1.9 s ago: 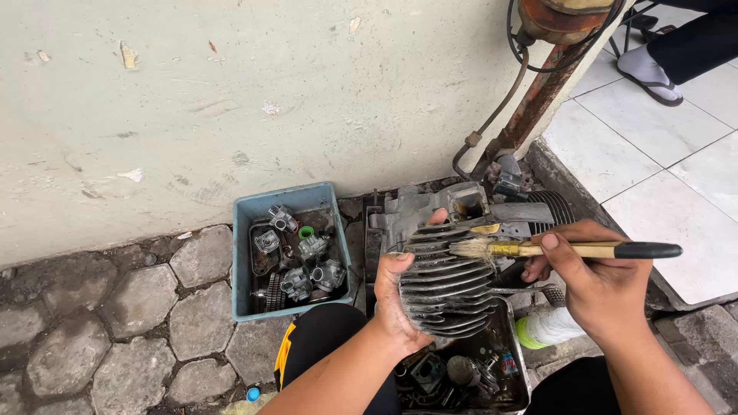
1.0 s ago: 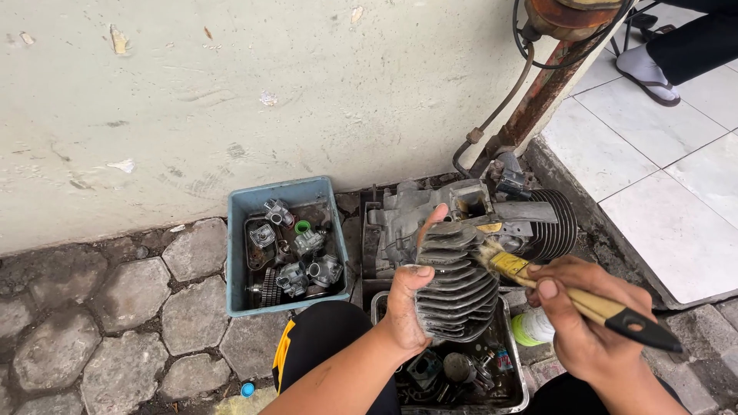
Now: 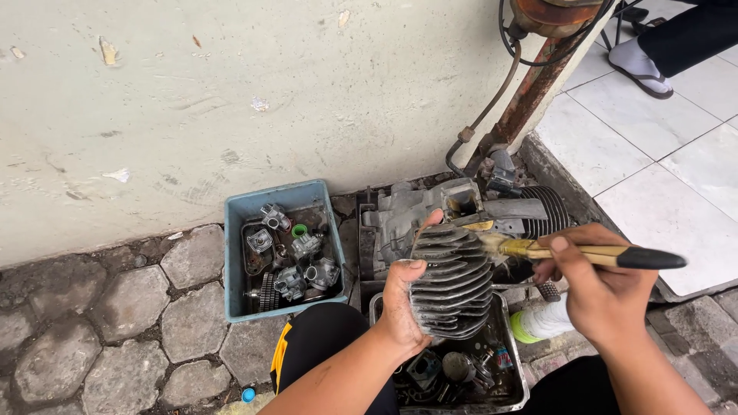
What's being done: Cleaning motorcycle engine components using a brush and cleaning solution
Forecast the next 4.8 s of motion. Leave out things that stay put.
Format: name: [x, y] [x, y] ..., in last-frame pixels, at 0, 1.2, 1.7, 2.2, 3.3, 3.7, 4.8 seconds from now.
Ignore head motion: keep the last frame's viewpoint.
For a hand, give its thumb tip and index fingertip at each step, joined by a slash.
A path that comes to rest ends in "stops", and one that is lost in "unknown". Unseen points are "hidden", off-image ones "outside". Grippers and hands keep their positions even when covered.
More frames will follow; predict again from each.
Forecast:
wooden paintbrush with black-tipped handle: [579, 252] [574, 302] [571, 256] [577, 278] [571, 288] [555, 278] [590, 259]
left hand: [418, 263]/[441, 216] [422, 281]/[434, 220] [412, 263]/[437, 211] [417, 268]/[438, 218] [423, 271]/[432, 217] [426, 268]/[437, 217] [420, 272]/[443, 224]
right hand: [555, 243]/[547, 241] [541, 291]/[544, 290] [546, 248]/[552, 252] [554, 272]/[554, 268] [541, 276]/[536, 274] [521, 277]/[520, 273] [576, 253]/[567, 251]

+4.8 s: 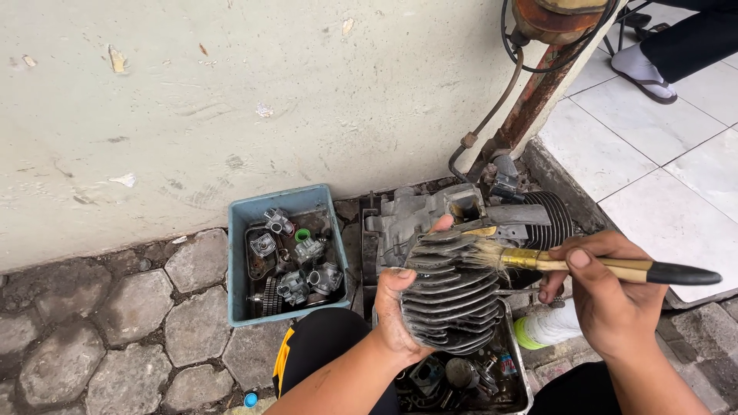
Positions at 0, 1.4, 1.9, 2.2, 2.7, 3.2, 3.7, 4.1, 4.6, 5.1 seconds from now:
finned metal cylinder head: [451, 292] [447, 291] [442, 289] [439, 284] [439, 284] [443, 285] [442, 284] [431, 276] [420, 269] [413, 265]
wooden paintbrush with black-tipped handle: [590, 265] [586, 264] [575, 282] [558, 281] [559, 285] [573, 288] [560, 265] [580, 287] [566, 307] [558, 304]
left hand: [421, 277]/[444, 229] [405, 262]/[442, 223] [400, 259]/[441, 223] [394, 257]/[434, 222] [395, 259]/[435, 222] [400, 258]/[437, 220] [397, 252]/[433, 219] [387, 251]/[421, 218] [381, 247]/[404, 218] [374, 246]/[395, 215]
right hand: [576, 260]/[567, 257] [562, 255]/[559, 254] [546, 263]/[557, 278] [526, 267]/[546, 278] [534, 273]/[544, 285] [553, 274]/[562, 284] [538, 258]/[540, 254] [558, 287]/[553, 275] [527, 295]/[540, 301] [524, 297]/[530, 300]

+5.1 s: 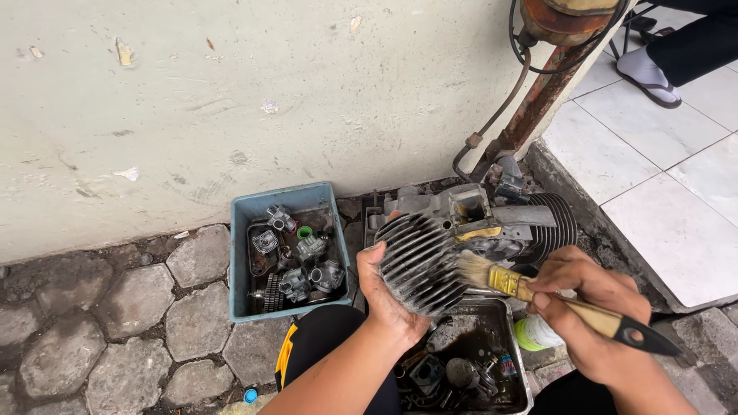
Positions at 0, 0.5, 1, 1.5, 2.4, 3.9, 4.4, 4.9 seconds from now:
finned metal cylinder head: [421, 265] [407, 259] [414, 264] [403, 262] [408, 261] [412, 263] [409, 262] [401, 253]
wooden paintbrush with black-tipped handle: [567, 305] [531, 303] [540, 323] [512, 331] [528, 314] [508, 342] [539, 325] [539, 298]
left hand: [381, 245]/[403, 215] [360, 241]/[399, 227] [374, 244]/[394, 219] [369, 245]/[381, 219] [366, 241]/[403, 230] [370, 244]/[390, 219] [365, 240]/[404, 229] [352, 241]/[401, 221]
right hand: [533, 298]/[540, 301] [510, 306]/[514, 302] [515, 317]/[519, 330] [481, 322]/[495, 342] [499, 298]/[522, 317] [472, 335]/[492, 345] [512, 308]/[517, 313] [514, 286]/[519, 285]

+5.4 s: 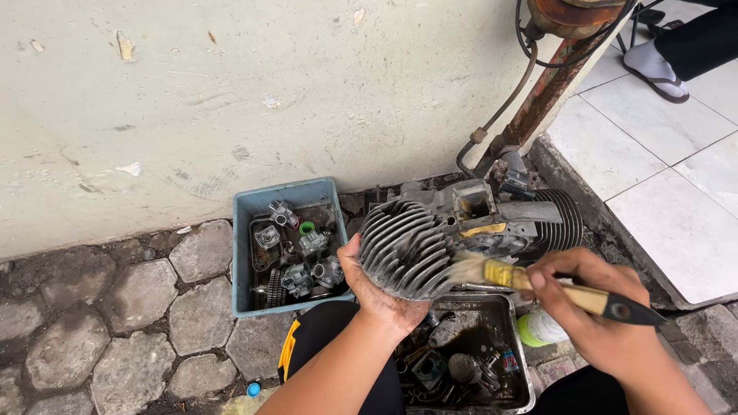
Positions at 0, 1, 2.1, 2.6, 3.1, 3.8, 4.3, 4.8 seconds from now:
finned metal cylinder head: [406, 250] [412, 259] [429, 265] stops
wooden paintbrush with black-tipped handle: [556, 290] [524, 331] [579, 309] [593, 269] [576, 292] [569, 309] [562, 304] [555, 291]
left hand: [360, 235]/[407, 220] [376, 236]/[411, 231] [394, 237]/[420, 216] [399, 241]/[424, 210] [397, 244]/[414, 210] [410, 251]/[416, 213] stops
right hand: [533, 283]/[535, 282] [502, 321]/[508, 321] [566, 294]/[567, 301] [571, 270]/[578, 260] [554, 296]/[554, 290] [552, 303]/[552, 305] [543, 301]/[542, 301] [538, 295]/[535, 290]

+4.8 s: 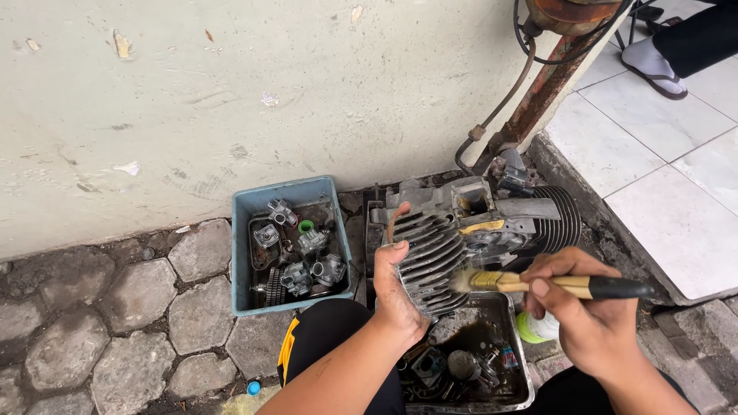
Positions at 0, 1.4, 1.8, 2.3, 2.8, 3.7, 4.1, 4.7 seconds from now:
wooden paintbrush with black-tipped handle: [551, 285] [586, 275] [592, 281] [583, 274] [562, 281] [555, 291] [561, 279] [550, 293]
left hand: [403, 246]/[411, 208] [404, 237]/[446, 218] [402, 238]/[439, 229] [402, 239]/[437, 231] [407, 242]/[435, 224] [410, 243]/[439, 242] [411, 245]/[436, 234] [410, 241]/[435, 236]
right hand: [534, 289]/[531, 284] [574, 273]/[576, 264] [575, 278]/[578, 275] [574, 268]/[572, 267] [547, 280]/[541, 277] [532, 296]/[528, 293] [543, 274]/[541, 276] [529, 296]/[522, 293]

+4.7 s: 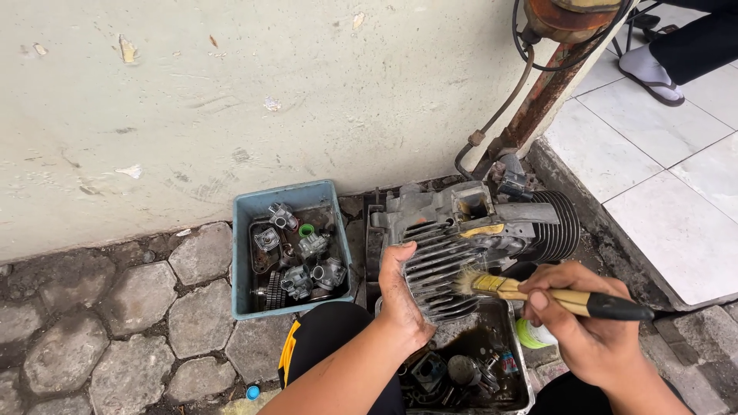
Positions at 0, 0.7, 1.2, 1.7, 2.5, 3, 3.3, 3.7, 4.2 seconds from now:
wooden paintbrush with black-tipped handle: [552, 296] [568, 292] [569, 285] [558, 293] [538, 301] [545, 298] [545, 301] [545, 300] [527, 317]
left hand: [413, 245]/[437, 240] [411, 247]/[433, 225] [412, 248]/[439, 245] [409, 248]/[432, 229] [412, 249]/[434, 238] [409, 249]/[437, 247] stops
right hand: [532, 299]/[524, 297] [552, 292]/[545, 288] [545, 286]/[537, 281] [537, 292]/[535, 290] [513, 312]/[508, 306] [521, 309]/[519, 305] [526, 303]/[524, 304] [524, 308]/[519, 304] [504, 324]/[500, 317]

